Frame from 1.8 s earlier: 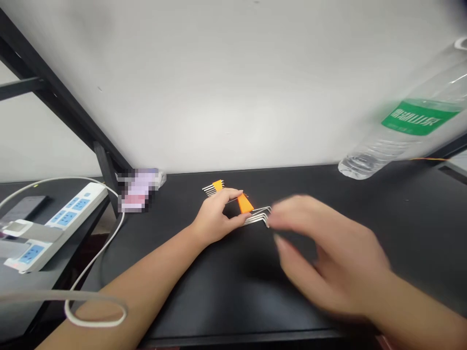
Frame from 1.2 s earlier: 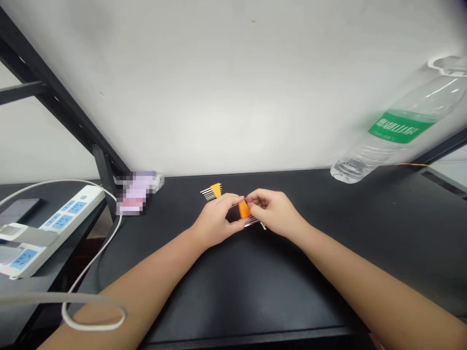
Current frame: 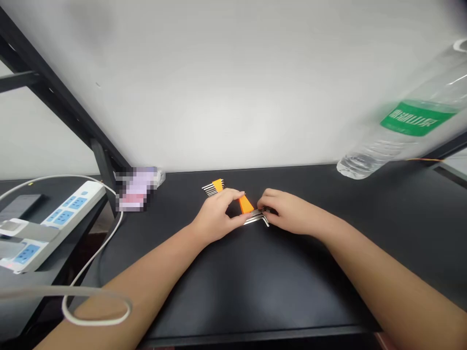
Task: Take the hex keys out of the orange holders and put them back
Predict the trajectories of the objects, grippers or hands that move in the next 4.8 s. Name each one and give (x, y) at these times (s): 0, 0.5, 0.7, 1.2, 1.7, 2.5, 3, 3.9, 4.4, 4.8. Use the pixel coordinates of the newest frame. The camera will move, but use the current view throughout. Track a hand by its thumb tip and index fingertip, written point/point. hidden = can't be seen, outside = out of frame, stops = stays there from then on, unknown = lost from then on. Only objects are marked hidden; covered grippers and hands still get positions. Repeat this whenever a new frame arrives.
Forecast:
orange hex key holder: (245, 204) (251, 210) (253, 216) (252, 215) (249, 212) (246, 205) stops
thin silver hex key: hidden hidden (251, 205) (254, 203) (258, 201) (261, 207) (263, 206) (266, 203) (264, 203) hidden
left hand: (249, 216)/(245, 196) (254, 225)/(252, 203) (257, 231)/(258, 208) (253, 227)/(255, 208) (250, 224)/(253, 205) (248, 217)/(247, 197) stops
right hand: (268, 213)/(262, 215) (259, 210)/(257, 209) (256, 204)/(255, 208) (258, 205)/(259, 204) (267, 205)/(267, 207) (268, 214)/(264, 214) (270, 218)/(263, 213) (278, 207)/(276, 210) (275, 204)/(267, 206) (267, 221)/(265, 219)

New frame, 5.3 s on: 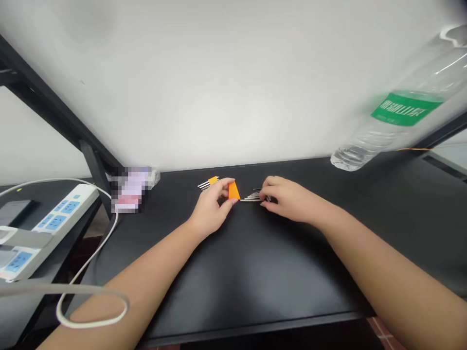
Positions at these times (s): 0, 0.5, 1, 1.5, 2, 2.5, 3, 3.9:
orange hex key holder: (233, 192) (232, 191) (232, 192) (240, 200) (234, 201) stops
largest silver hex key: (252, 200) (249, 193) (251, 196) (238, 206) hidden hidden hidden hidden
left hand: (235, 201)/(236, 183) (234, 201)/(234, 183) (238, 202)/(236, 185) (243, 212)/(245, 190) (237, 211)/(238, 193) (237, 210)/(235, 192) (236, 208)/(234, 190) (239, 211)/(234, 192)
right hand: (266, 204)/(263, 203) (265, 196)/(260, 198) (263, 197)/(258, 199) (251, 209)/(248, 209) (256, 206)/(252, 205) (268, 204)/(264, 205) (261, 206)/(255, 208) (262, 205)/(250, 207)

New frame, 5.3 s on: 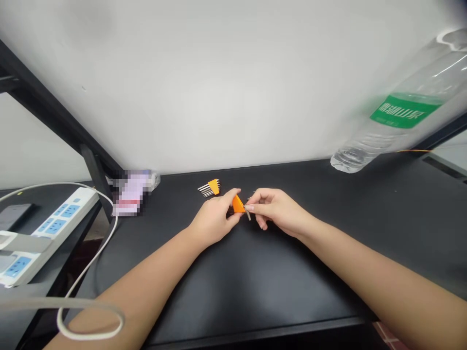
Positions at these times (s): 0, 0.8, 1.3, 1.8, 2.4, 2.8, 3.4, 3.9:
medium-large silver hex key: hidden (257, 198) (257, 200) (247, 205) (245, 207) (243, 207) (241, 211) hidden
left hand: (239, 213)/(241, 191) (236, 214)/(241, 192) (230, 212)/(237, 197) (227, 213)/(240, 196) (227, 213)/(239, 196) (226, 213)/(238, 198) (234, 217)/(242, 206) (250, 225)/(251, 208)
right hand: (246, 207)/(250, 210) (267, 199)/(265, 200) (269, 201)/(269, 204) (264, 208)/(262, 211) (257, 210)/(254, 215) (255, 211)/(249, 216) (238, 216)/(241, 211) (244, 215)/(239, 211)

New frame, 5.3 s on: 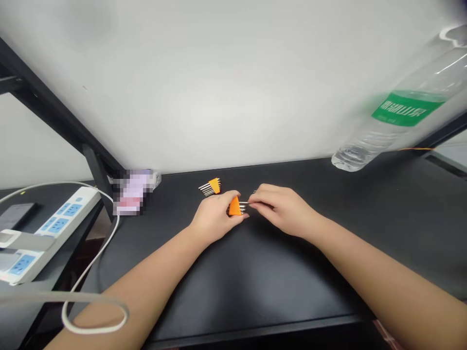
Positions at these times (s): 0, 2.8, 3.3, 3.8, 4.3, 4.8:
slim silver hex key: hidden (263, 192) (263, 192) (263, 192) (257, 196) (254, 197)

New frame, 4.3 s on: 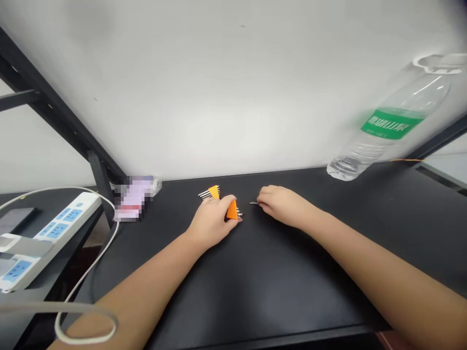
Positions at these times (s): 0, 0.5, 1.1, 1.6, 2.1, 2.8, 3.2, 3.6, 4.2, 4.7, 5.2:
orange hex key holder: (232, 210) (235, 210) (236, 214) (236, 213) (238, 217) stops
slim silver hex key: (257, 203) (254, 204) (246, 210) (246, 207) (243, 212) hidden hidden hidden hidden hidden hidden
small silver hex key: hidden hidden hidden hidden hidden (260, 209) (258, 210) (252, 208) (248, 210) (246, 210) hidden
left hand: (240, 219)/(237, 205) (241, 220)/(237, 204) (244, 223)/(239, 211) (244, 224)/(239, 210) (247, 227)/(239, 216) (248, 229)/(241, 214) (247, 228)/(239, 215) (247, 227)/(239, 216) (248, 229)/(240, 214) (251, 233)/(246, 215) (249, 230)/(247, 208)
right hand: (265, 205)/(265, 208) (262, 208)/(259, 211) (257, 213)/(252, 217) (259, 211)/(252, 213) (256, 215)/(249, 220) (272, 212)/(272, 214) (269, 214)/(271, 217) (265, 214)/(263, 217) (261, 213)/(256, 216) (257, 216)/(248, 220) (269, 220)/(265, 219)

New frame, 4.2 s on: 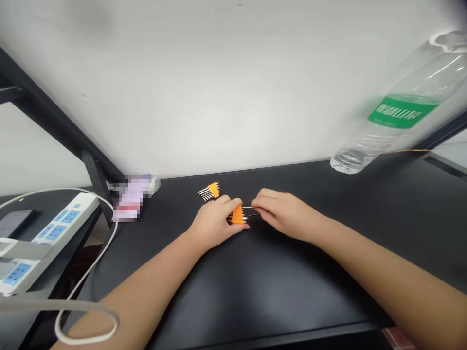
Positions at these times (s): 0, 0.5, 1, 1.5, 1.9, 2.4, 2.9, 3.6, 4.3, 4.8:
orange hex key holder: (237, 215) (239, 216) (237, 216) (237, 215) (237, 212) (238, 213) (238, 214) (243, 217) (269, 186) (272, 184)
yellow-orange holder with hex keys: (213, 190) (213, 190) (213, 190) (213, 190) (213, 190) (213, 190) (213, 190) (213, 190) (225, 200) (240, 214)
very thin silver hex key: (253, 215) (255, 215) (257, 215) (257, 209) (248, 202) (247, 204) (247, 206) hidden hidden hidden
left hand: (248, 227)/(239, 212) (250, 231)/(245, 212) (249, 228)/(246, 205) (246, 224)/(247, 204) (245, 222)/(245, 201) (247, 225)/(242, 204) (248, 228)/(243, 206) (250, 231)/(251, 207) (231, 208)/(230, 188) (249, 229)/(249, 204)
right hand: (261, 211)/(256, 214) (257, 214)/(248, 218) (269, 217)/(265, 216) (271, 214)/(270, 217) (264, 211)/(252, 209) (263, 211)/(251, 211) (263, 211)/(250, 211) (246, 218)/(242, 209) (270, 193)/(261, 187) (248, 213)/(246, 206)

